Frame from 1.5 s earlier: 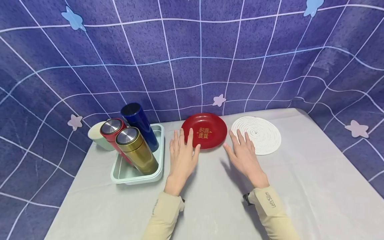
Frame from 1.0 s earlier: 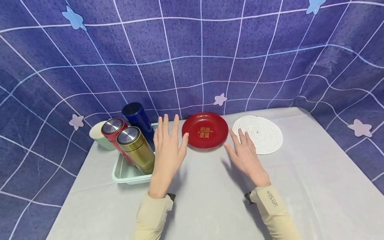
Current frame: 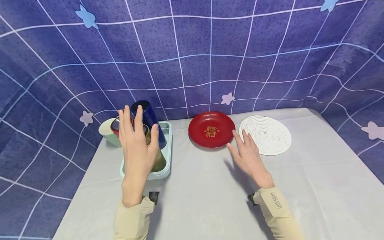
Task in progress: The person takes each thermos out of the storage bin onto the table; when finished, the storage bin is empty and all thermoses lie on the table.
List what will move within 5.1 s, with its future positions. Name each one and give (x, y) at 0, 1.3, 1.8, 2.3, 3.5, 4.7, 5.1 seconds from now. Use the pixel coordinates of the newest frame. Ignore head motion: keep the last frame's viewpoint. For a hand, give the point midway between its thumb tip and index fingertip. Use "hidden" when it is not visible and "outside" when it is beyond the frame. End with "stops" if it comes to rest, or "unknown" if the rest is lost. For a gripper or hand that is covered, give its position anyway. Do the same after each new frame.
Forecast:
left hand: (144, 115) (110, 134) (107, 142) (114, 157) (121, 168) stops

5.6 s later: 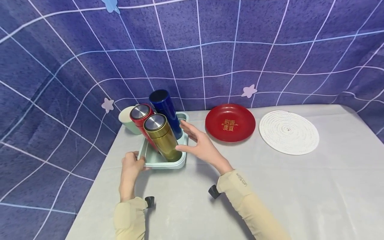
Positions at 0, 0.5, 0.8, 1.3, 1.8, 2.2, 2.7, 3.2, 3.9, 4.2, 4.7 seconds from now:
gold thermos: (164, 139) (164, 139) (162, 138) (165, 136) (169, 129) (179, 124) (199, 126) (225, 134) (257, 137) (269, 138) (275, 139)
right hand: (175, 133) (162, 135) (159, 136) (161, 135) (165, 128) (175, 125) (195, 128) (221, 135) (251, 137) (264, 137) (270, 139)

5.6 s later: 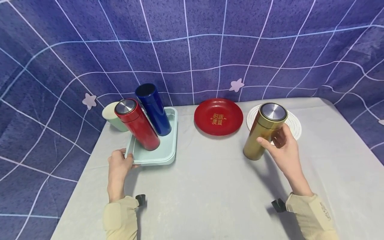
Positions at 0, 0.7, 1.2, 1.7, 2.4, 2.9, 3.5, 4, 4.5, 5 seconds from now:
right hand: (261, 129) (271, 143) (270, 158) (244, 156) (216, 135) (199, 123) (185, 115) (173, 111) (165, 106) (156, 102)

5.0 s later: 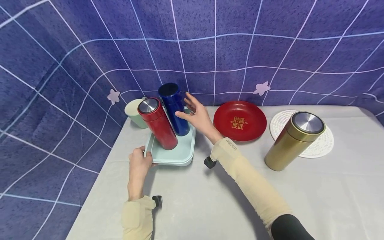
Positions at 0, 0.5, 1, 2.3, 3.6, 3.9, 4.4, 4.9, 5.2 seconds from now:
dark blue thermos: (175, 110) (174, 109) (176, 110) (197, 103) (237, 135) (243, 136) (247, 140) stops
right hand: (177, 102) (169, 104) (170, 105) (193, 100) (232, 133) (237, 136) (240, 138) (242, 137) (244, 137)

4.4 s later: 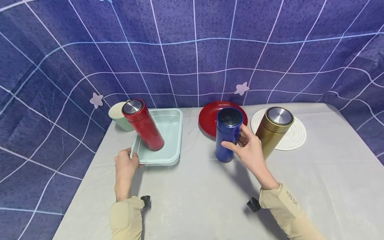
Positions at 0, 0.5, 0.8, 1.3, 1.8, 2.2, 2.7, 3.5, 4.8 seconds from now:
right hand: (222, 134) (224, 133) (225, 133) (231, 140) (236, 152) (227, 160) (209, 155) (179, 135) (148, 114)

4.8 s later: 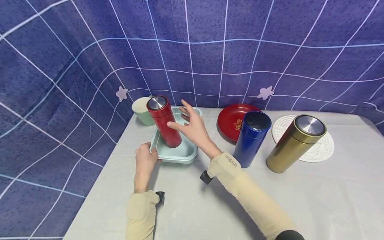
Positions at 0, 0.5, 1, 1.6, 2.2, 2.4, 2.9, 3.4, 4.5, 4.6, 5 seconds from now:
red thermos: (165, 123) (165, 123) (165, 122) (167, 125) (172, 126) (174, 126) (181, 129) (198, 136) (212, 153) stops
right hand: (172, 111) (163, 110) (157, 113) (159, 115) (163, 118) (165, 119) (175, 126) (194, 135) (206, 148) stops

